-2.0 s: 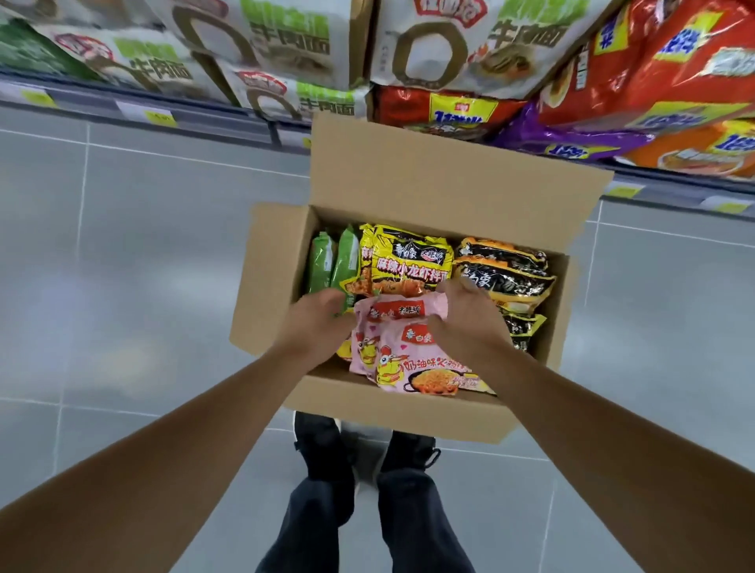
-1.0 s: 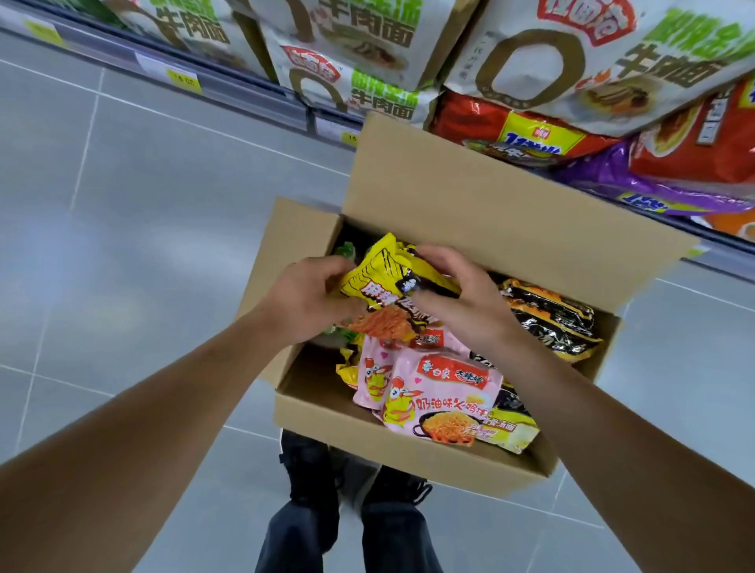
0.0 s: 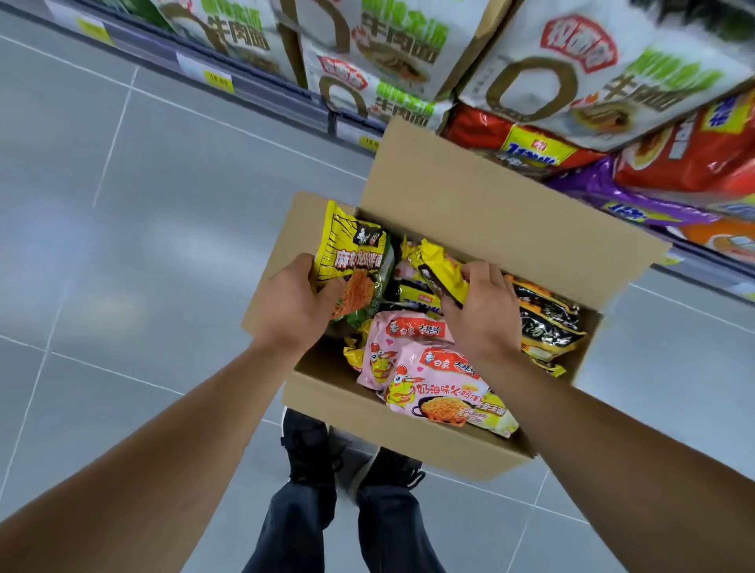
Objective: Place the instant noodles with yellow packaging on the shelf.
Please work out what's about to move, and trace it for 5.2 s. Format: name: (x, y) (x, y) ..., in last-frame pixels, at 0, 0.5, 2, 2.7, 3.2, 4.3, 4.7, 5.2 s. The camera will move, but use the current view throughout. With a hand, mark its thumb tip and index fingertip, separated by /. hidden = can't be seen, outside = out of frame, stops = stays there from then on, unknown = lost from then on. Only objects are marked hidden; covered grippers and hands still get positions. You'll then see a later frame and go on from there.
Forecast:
yellow instant noodle packet: (349, 262) (386, 225) hidden hidden hidden hidden hidden hidden
yellow instant noodle packet: (439, 274) outside hidden hidden hidden hidden hidden hidden
left hand: (340, 273)/(322, 278) (313, 273)/(277, 281) unknown
right hand: (446, 296)/(463, 274) outside unknown

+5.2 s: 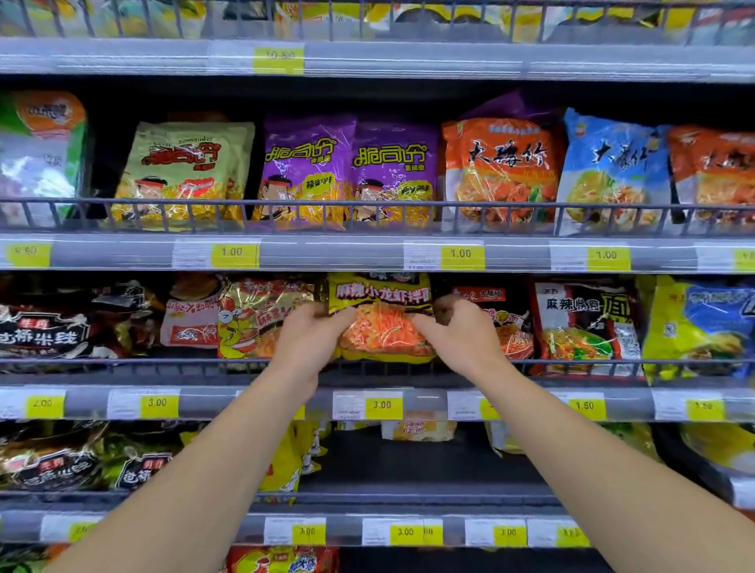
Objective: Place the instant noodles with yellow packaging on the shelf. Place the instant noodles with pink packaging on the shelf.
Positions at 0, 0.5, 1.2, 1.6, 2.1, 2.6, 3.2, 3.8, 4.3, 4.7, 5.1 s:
left hand: (355, 307)/(336, 304) (352, 326)/(328, 297) (372, 360)/(360, 323) (351, 370)/(350, 342) outside/(226, 554) outside outside outside outside outside outside
right hand: (410, 311)/(433, 300) (397, 333)/(434, 338) (413, 331)/(434, 310) (405, 358)/(416, 320) outside/(303, 568) outside outside outside outside outside outside

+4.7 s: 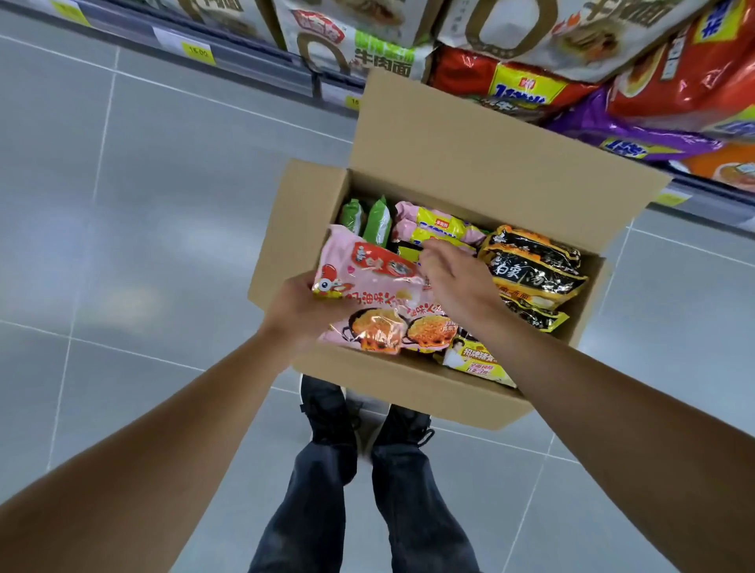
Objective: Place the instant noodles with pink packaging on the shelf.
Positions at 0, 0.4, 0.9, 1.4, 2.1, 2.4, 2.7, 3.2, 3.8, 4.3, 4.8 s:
pink instant noodle packet: (368, 291) (317, 282) (333, 280) outside hidden hidden hidden hidden hidden hidden hidden
pink instant noodle packet: (429, 319) (410, 325) (447, 321) hidden hidden hidden hidden hidden hidden hidden hidden
left hand: (360, 305)/(353, 293) (310, 291)/(302, 287) (317, 288)/(306, 288) unknown
right hand: (424, 250)/(422, 236) (416, 303)/(424, 281) (437, 313)/(466, 304) unknown

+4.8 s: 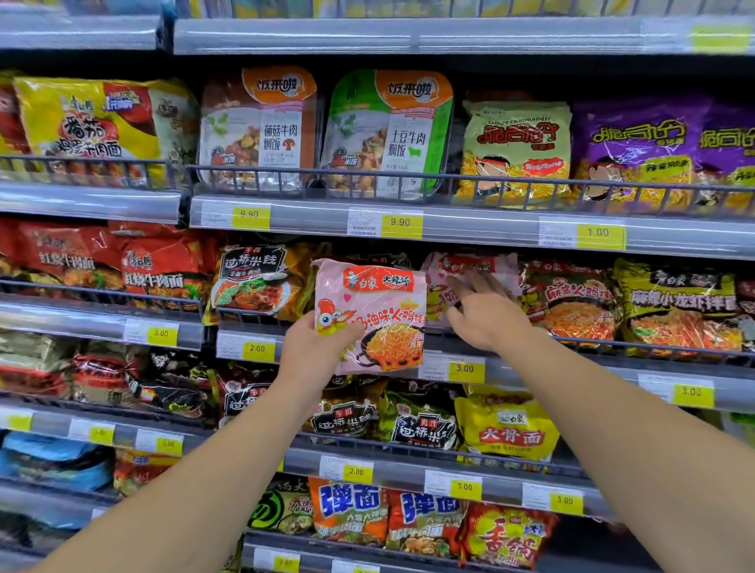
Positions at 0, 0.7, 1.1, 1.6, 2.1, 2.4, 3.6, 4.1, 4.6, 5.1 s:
pink instant noodle packet: (370, 317) (436, 309) (486, 289) (467, 292) (468, 297) (451, 293) (455, 289) (463, 295) stops
pink instant noodle packet: (471, 287) (507, 273) hidden hidden hidden hidden hidden hidden hidden hidden
left hand: (363, 325)/(355, 314) (429, 308)/(418, 309) (476, 281)/(466, 283) (442, 307)/(417, 255) (477, 309)/(480, 251) (514, 300)/(495, 284) (517, 337)/(489, 296) (482, 361)/(459, 310) (476, 381)/(448, 334) outside
right hand: (449, 306)/(448, 277) (490, 300)/(487, 297) (528, 289)/(545, 277) (506, 304)/(525, 294) (521, 302)/(524, 301) (536, 305)/(545, 259) (545, 340)/(544, 318) (494, 347)/(499, 315) (496, 388)/(502, 358) outside

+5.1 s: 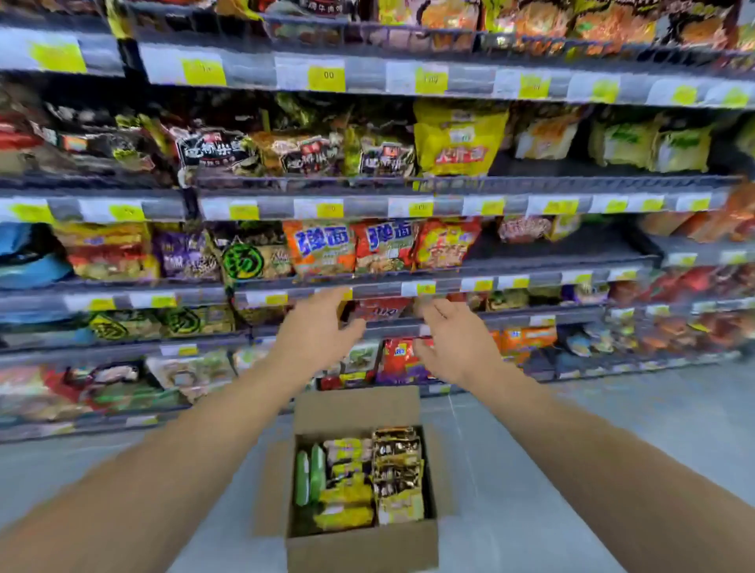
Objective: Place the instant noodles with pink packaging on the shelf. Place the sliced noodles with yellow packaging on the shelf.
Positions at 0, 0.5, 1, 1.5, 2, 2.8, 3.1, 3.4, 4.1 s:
yellow sliced noodle packet: (343, 517) (343, 517) (343, 517) (341, 520) (341, 510) (288, 508) (292, 506) (288, 501) (299, 465)
yellow sliced noodle packet: (347, 495) (347, 495) (347, 495) (347, 495) (347, 495) (340, 516) (344, 519) (341, 497) (394, 455)
left hand: (364, 316)/(345, 281) (344, 460)/(333, 439) (327, 511)/(320, 492) (318, 523)/(316, 505) (318, 497)/(315, 495) (286, 519)/(279, 516) (291, 515)/(283, 514) (291, 508)/(283, 510) (295, 476)/(287, 477)
right hand: (413, 338)/(422, 310) (406, 489)/(407, 464) (381, 521)/(377, 508) (372, 525)/(361, 509) (361, 502)/(359, 494) (350, 520)/(341, 496) (351, 517)/(347, 506) (346, 497)/(353, 493) (406, 461)/(415, 476)

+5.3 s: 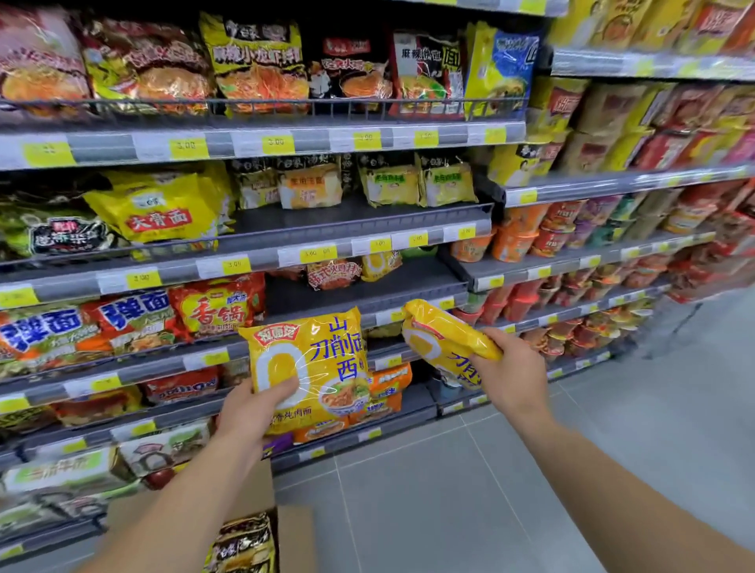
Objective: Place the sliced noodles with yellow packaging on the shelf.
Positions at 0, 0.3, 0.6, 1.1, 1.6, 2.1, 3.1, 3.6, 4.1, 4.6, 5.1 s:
yellow sliced noodle packet: (310, 369) (312, 331) (329, 309) (345, 312) (355, 305) (365, 285) (385, 275) stops
yellow sliced noodle packet: (448, 341) (419, 288) (396, 282) (386, 288) (385, 272) (395, 271) hidden hidden hidden hidden hidden
left hand: (303, 377)/(290, 374) (307, 337)/(295, 340) (324, 319)/(315, 318) (344, 326)/(338, 323) (352, 316)/(347, 314) (361, 294)/(354, 291) (373, 287)/(362, 294) (372, 292)/(359, 292) (379, 315)/(363, 308) (349, 422)/(330, 399) outside
right hand: (476, 356)/(471, 343) (444, 297)/(436, 281) (422, 290)/(410, 273) (408, 295)/(402, 265) (395, 270)/(407, 258) (407, 278)/(403, 266) (406, 280)/(410, 287) (408, 286)/(415, 292) (409, 328)/(415, 321) (384, 433)/(387, 411) outside

